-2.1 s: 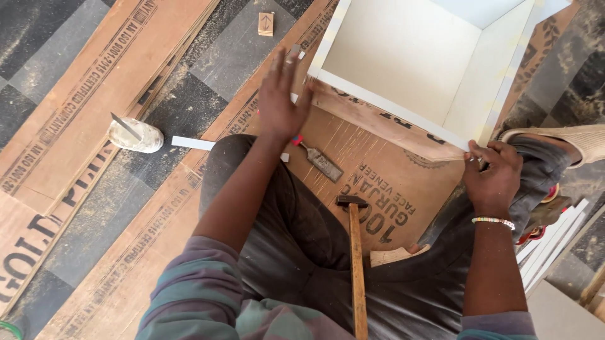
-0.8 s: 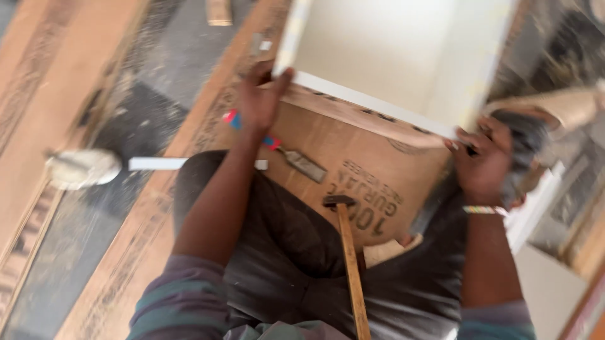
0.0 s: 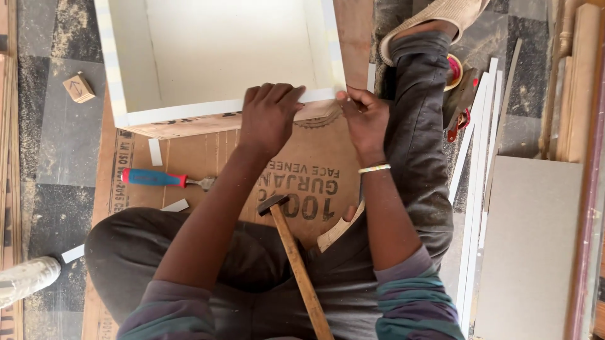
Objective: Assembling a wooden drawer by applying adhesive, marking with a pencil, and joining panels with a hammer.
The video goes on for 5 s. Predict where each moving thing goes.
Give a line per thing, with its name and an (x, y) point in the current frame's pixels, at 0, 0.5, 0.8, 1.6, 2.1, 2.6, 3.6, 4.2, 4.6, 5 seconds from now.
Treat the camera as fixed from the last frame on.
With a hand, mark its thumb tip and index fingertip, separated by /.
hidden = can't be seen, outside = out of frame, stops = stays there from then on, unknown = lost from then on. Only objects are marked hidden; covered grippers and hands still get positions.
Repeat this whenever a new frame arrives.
long white edge-banding strip: (232, 106) (232, 112) (242, 124) (271, 168) (271, 168) (271, 168) (271, 168) (257, 155) (264, 163) (256, 123)
left hand: (299, 105)/(300, 92) (278, 104)/(290, 103) (279, 128)/(283, 112) (119, 103)/(113, 93) (109, 102)/(119, 98) (123, 102)/(129, 97) (123, 107)/(121, 100) (107, 108)/(107, 112) (100, 106)/(109, 106) (117, 124)/(97, 105)
right hand: (338, 95)/(343, 89) (339, 93)/(347, 84) (343, 93)/(345, 77) (258, 166)/(246, 140) (100, 115)/(78, 106) (83, 123)/(65, 104) (67, 120)/(89, 104) (240, 175)/(232, 154) (251, 172)/(250, 165) (190, 142)/(176, 118)

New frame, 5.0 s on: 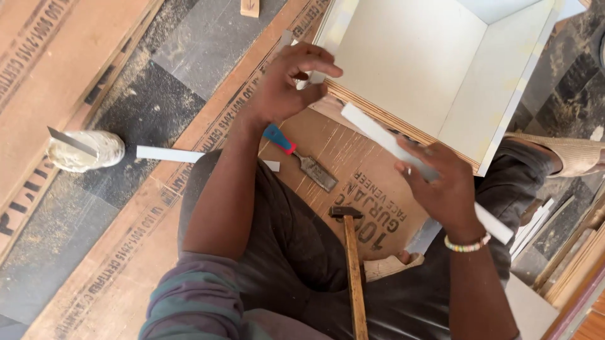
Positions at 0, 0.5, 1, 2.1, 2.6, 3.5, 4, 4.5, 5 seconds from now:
long white edge-banding strip: (421, 167) (410, 126) (406, 124) (354, 101) (394, 119) (372, 105) hidden hidden hidden
left hand: (326, 87)/(337, 67) (335, 97)/(339, 75) (331, 95)/(335, 73) (449, 146)/(460, 137) (446, 160)/(452, 162) (450, 160)/(458, 155) (328, 44)/(315, 22) (321, 53)/(304, 49) (320, 54)/(309, 49)
right hand: (394, 160)/(400, 134) (384, 125)/(384, 99) (372, 122)/(378, 98) (380, 111)/(386, 103) (385, 108)/(382, 100) (427, 189)/(432, 181) (453, 170)/(472, 165) (466, 177)/(470, 169) (454, 182)/(471, 169)

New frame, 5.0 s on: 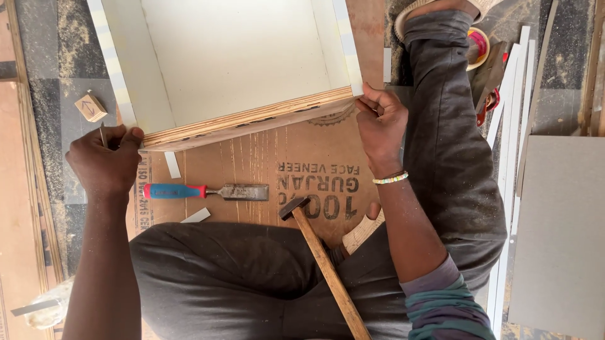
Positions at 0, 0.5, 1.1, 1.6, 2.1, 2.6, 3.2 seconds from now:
long white edge-banding strip: hidden (76, 253) (24, 237) (223, 100) (220, 98) (238, 113) (232, 107)
left hand: (137, 129)/(130, 133) (129, 129)/(133, 145) (140, 133)/(132, 141) (332, 102)/(315, 57) (340, 100)/(322, 64) (330, 100)/(329, 85) (324, 96)/(323, 87)
right hand: (361, 108)/(361, 84) (366, 94)/(363, 82) (355, 87)/(361, 83) (364, 96)/(369, 79) (349, 85)/(358, 73) (346, 82)/(359, 72) (351, 79)/(353, 68)

